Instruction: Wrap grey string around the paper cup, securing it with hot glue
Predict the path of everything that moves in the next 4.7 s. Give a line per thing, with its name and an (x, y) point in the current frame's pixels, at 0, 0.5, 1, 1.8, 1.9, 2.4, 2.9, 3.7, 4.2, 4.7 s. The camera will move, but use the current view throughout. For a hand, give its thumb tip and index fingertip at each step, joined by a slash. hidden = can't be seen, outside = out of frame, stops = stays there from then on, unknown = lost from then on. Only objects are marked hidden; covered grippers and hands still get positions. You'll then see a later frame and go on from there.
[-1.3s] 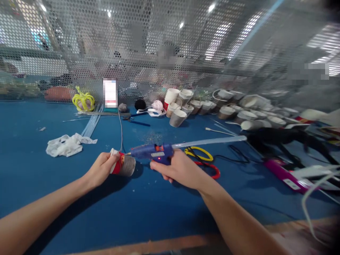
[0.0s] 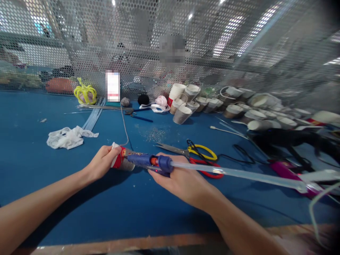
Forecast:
blue hot glue gun: (154, 163) (154, 163) (155, 159) (156, 157) (157, 157) (158, 155) (159, 154) (156, 163) (156, 163) (155, 166)
left hand: (124, 146)/(128, 159) (124, 147)/(124, 161) (122, 149)/(121, 162) (122, 149)/(121, 163) (122, 149)/(120, 164) (122, 151)/(117, 165) (122, 150)/(114, 165) (123, 150)/(123, 163) stops

